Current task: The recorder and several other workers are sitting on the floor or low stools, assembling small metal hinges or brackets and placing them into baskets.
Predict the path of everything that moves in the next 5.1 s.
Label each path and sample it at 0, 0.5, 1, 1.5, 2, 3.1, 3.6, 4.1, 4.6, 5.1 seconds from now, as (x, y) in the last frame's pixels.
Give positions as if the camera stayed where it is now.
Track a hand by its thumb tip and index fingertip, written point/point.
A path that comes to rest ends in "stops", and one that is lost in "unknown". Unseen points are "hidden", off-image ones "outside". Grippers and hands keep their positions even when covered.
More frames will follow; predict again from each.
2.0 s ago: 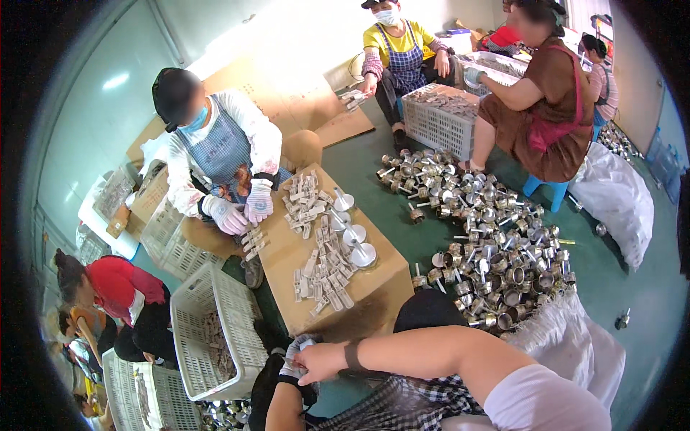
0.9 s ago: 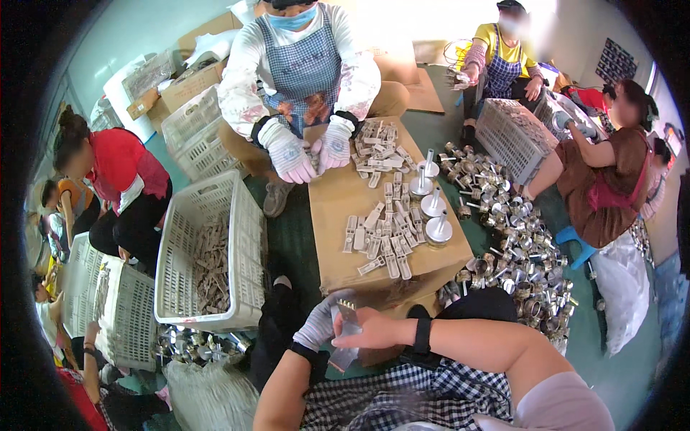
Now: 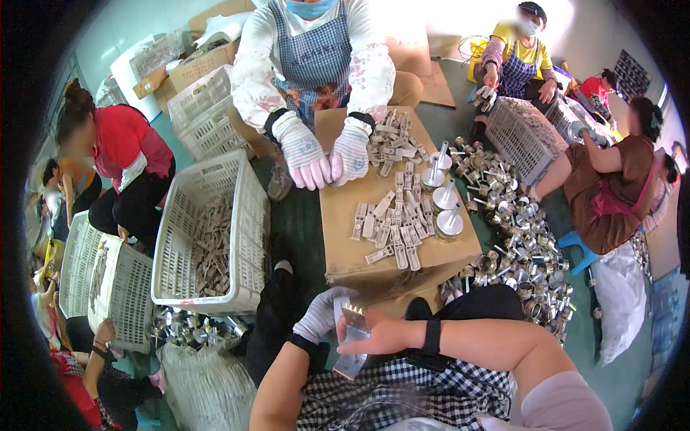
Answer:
roll of clear tape: (342, 310) (338, 320) (341, 324) (342, 324) (340, 323) (342, 326) (340, 322) (352, 331) (363, 326) (363, 326)
serrated metal tape cutter: (353, 342) (359, 375) (364, 384) (365, 383) (364, 382) (364, 387) (365, 382) (372, 329) (351, 286) (348, 286)
left hand: (349, 308)/(357, 299) (338, 291)/(350, 292) (341, 296)/(351, 295) (341, 299)/(351, 297) (339, 295)/(351, 294) (343, 298)/(353, 300) (341, 292)/(351, 292) (360, 316)/(362, 303) (370, 311)/(370, 299) (374, 314)/(371, 302)
right hand: (344, 354)/(348, 342) (351, 385)/(347, 371) (356, 391)/(355, 379) (357, 391)/(355, 378) (355, 390)/(354, 377) (356, 396)/(355, 382) (357, 393)/(356, 377) (366, 342)/(368, 322) (360, 286)/(346, 279) (364, 292)/(345, 288)

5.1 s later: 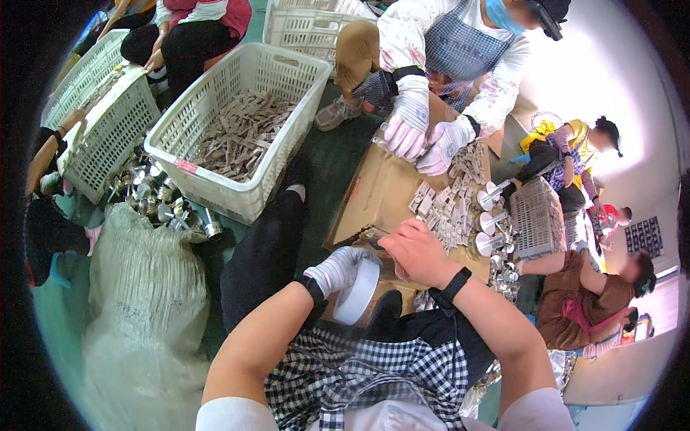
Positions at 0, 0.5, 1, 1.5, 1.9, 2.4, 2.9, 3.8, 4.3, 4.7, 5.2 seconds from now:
roll of clear tape: (357, 291) (355, 286) (338, 308) (342, 264) (399, 167) (404, 177) (416, 184) (413, 185) (415, 186) (419, 187) (401, 176)
serrated metal tape cutter: (386, 246) (387, 264) (388, 274) hidden hidden hidden (333, 327) (340, 328) (347, 328) (345, 325) hidden
left hand: (375, 285)/(376, 271) (369, 270)/(375, 264) (343, 290)/(349, 284) (364, 261)/(368, 240) (425, 156)/(414, 139) (424, 175)/(424, 160) (439, 175)/(434, 157) (427, 161)/(433, 156) (429, 163)/(435, 160) (430, 162)/(438, 163) (418, 164)/(417, 152)
right hand: (396, 260)/(384, 246) (386, 259)/(377, 246) (385, 271)/(377, 259) (417, 292)/(416, 283) (344, 320)/(347, 315) (331, 343)/(323, 335) (361, 340)/(354, 331) (366, 340)/(361, 329) (373, 341)/(367, 333) (365, 338)/(361, 329) (342, 331)/(339, 326)

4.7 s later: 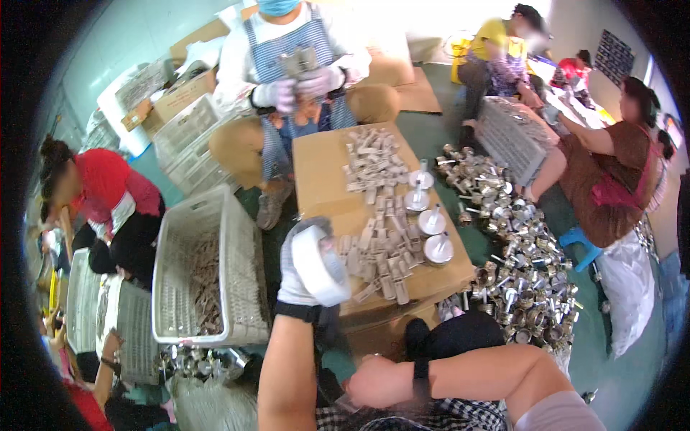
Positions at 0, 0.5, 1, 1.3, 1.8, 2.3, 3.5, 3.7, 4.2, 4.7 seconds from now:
roll of clear tape: (320, 265) (302, 265) (300, 264) (305, 265) (309, 265) (309, 262) (311, 250) (310, 251) (314, 281) (273, 254)
serrated metal tape cutter: (348, 402) hidden hidden hidden (349, 402) (352, 402) (354, 398) (353, 398) (357, 373) (349, 334)
left hand: (311, 236)/(320, 228) (307, 244)/(303, 231) (305, 243)/(300, 228) (313, 246)/(309, 229) (296, 235)/(308, 229) (297, 232)/(309, 227) (300, 218)/(305, 212) (300, 215)/(303, 212) (342, 276)/(343, 264) (291, 234)/(288, 227)
right hand: (371, 403)/(365, 396) (348, 407)/(347, 403) (348, 409)/(347, 405) (359, 407)/(358, 401) (371, 399)/(361, 390) (373, 399)/(365, 389) (376, 394)/(369, 385) (374, 393)/(366, 384) (376, 377)/(378, 368) (354, 345)/(364, 337)

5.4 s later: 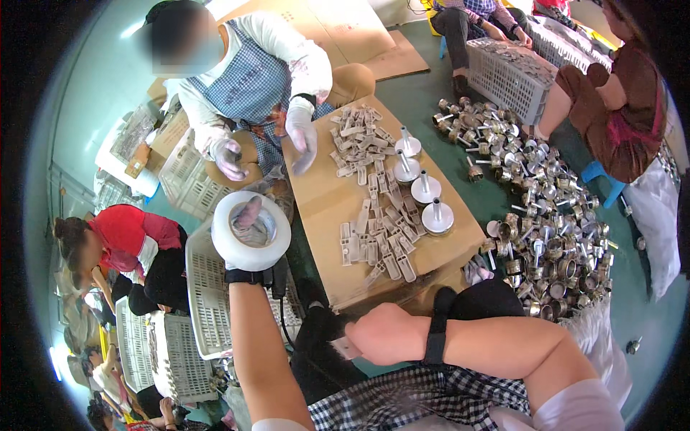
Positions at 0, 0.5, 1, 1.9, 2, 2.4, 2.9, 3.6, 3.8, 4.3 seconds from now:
roll of clear tape: (251, 230) (249, 230) (256, 234) (288, 253) (296, 268) (348, 345) (354, 340) (351, 337) (349, 335) (353, 342)
serrated metal tape cutter: (346, 346) (344, 350) (343, 344) (313, 310) (325, 330) (381, 401) (380, 396) (377, 395) (375, 394) (378, 400)
left hand: (251, 202)/(249, 200) (249, 202)/(248, 199) (262, 208)/(258, 201) (296, 232)/(296, 221) (293, 243)/(305, 235) (346, 318)/(355, 310) (360, 325)/(355, 309) (342, 312)/(348, 306) (346, 315)/(348, 305) (361, 326)/(358, 310)
right hand: (363, 350)/(367, 340) (357, 355)/(365, 344) (358, 351)/(365, 339) (298, 310)/(291, 301) (310, 336)/(306, 328) (368, 404)/(354, 386) (368, 397)/(356, 378) (364, 393)/(366, 386) (363, 391)/(356, 379) (364, 399)/(367, 391)

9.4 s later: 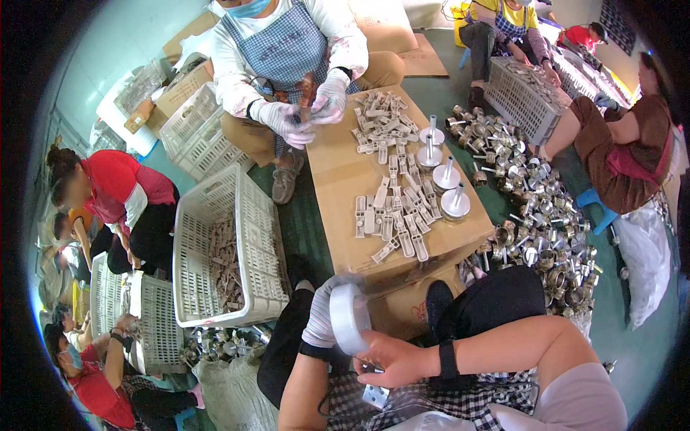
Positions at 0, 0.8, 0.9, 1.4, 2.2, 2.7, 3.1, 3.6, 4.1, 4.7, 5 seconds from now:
serrated metal tape cutter: (375, 383) (379, 387) (378, 386) (376, 383) (378, 385) (375, 376) (372, 365) (372, 361) (371, 358) (367, 364) (367, 365)
left hand: (363, 302)/(359, 284) (356, 303)/(362, 293) (361, 308)/(361, 290) (347, 292)/(356, 284) (365, 311)/(362, 292) (366, 306)/(363, 290) (348, 288)/(360, 288) (361, 300)/(361, 288) (352, 294)/(361, 289) stops
right hand: (364, 382)/(366, 372) (369, 391)/(371, 383) (367, 388)/(369, 380) (366, 385)/(368, 377) (367, 385)/(367, 376) (363, 373)/(369, 367) (361, 360)/(353, 358) (361, 357)/(357, 357) (381, 367)/(378, 351) (380, 365)/(373, 352) (376, 364)/(379, 353)

